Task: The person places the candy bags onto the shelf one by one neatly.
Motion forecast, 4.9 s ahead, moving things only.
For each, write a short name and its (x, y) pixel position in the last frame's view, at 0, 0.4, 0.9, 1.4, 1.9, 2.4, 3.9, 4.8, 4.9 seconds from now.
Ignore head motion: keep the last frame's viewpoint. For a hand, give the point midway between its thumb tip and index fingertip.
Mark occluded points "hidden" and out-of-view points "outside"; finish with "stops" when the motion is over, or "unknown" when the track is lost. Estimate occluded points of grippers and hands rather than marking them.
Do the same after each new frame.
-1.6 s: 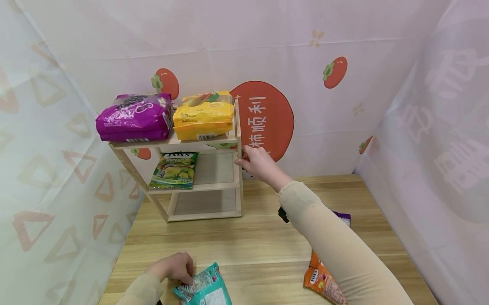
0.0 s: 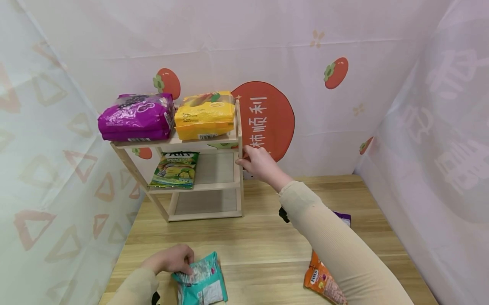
teal Fox's candy bag: (202, 281) (201, 272) (201, 256) (200, 244) (200, 234) (204, 232) (205, 243) stops
left hand: (186, 273) (187, 263) (188, 248) (188, 240) (190, 233) (193, 239) (191, 245) (192, 234) (193, 234)

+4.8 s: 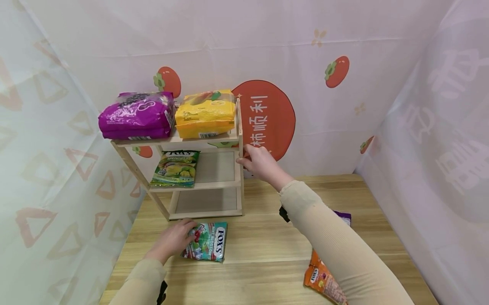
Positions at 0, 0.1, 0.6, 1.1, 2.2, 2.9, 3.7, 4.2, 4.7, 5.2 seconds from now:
left hand: (192, 232) (193, 232) (194, 235) (192, 236) (187, 244) (185, 253) (188, 250) (189, 244) (187, 237) (189, 233)

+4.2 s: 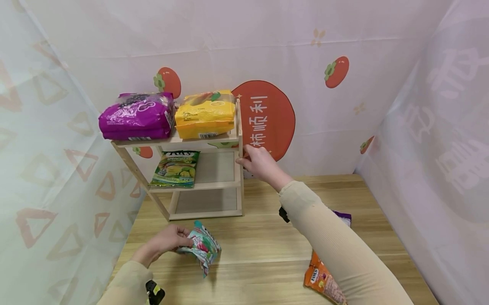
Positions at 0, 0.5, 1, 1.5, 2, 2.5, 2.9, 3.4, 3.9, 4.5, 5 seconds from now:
teal Fox's candy bag: (200, 247) (198, 241) (201, 237) (203, 231) (203, 220) (203, 206) (204, 198) (207, 191) (209, 187) (210, 185) (212, 184)
left hand: (189, 244) (187, 237) (188, 233) (189, 228) (187, 216) (186, 203) (186, 197) (190, 191) (191, 188) stops

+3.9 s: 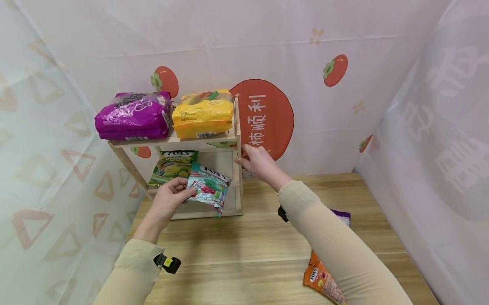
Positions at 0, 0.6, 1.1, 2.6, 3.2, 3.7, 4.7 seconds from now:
teal Fox's candy bag: (208, 186) (209, 185) (211, 183) (211, 177) stops
left hand: (190, 187) (190, 189) (192, 188) (190, 179) (207, 187) (213, 189) (212, 189)

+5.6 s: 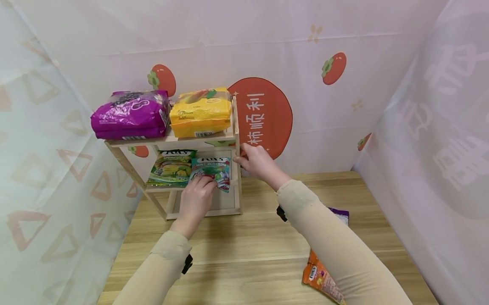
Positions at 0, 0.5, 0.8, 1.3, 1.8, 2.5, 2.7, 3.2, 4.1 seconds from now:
left hand: (211, 184) (211, 183) (208, 181) (209, 178) (210, 175) (212, 176) (212, 177) (211, 180) (196, 185)
right hand: (233, 159) (233, 159) (233, 159) (233, 159) (233, 159) (233, 159) (233, 159) (233, 159) (251, 161)

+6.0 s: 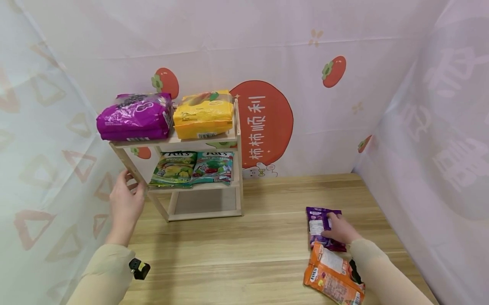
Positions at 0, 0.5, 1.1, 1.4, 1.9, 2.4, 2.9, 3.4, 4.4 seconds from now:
small purple candy bag: (325, 229) (302, 228) (275, 232) (264, 235) (256, 242) (247, 247) stops
left hand: (130, 175) (130, 174) (130, 174) (130, 174) (130, 175) (130, 176) (136, 195) (174, 221) (225, 255)
right hand: (323, 225) (300, 225) (275, 231) (265, 236) (257, 242) (250, 244) (257, 220) (258, 192) (239, 161)

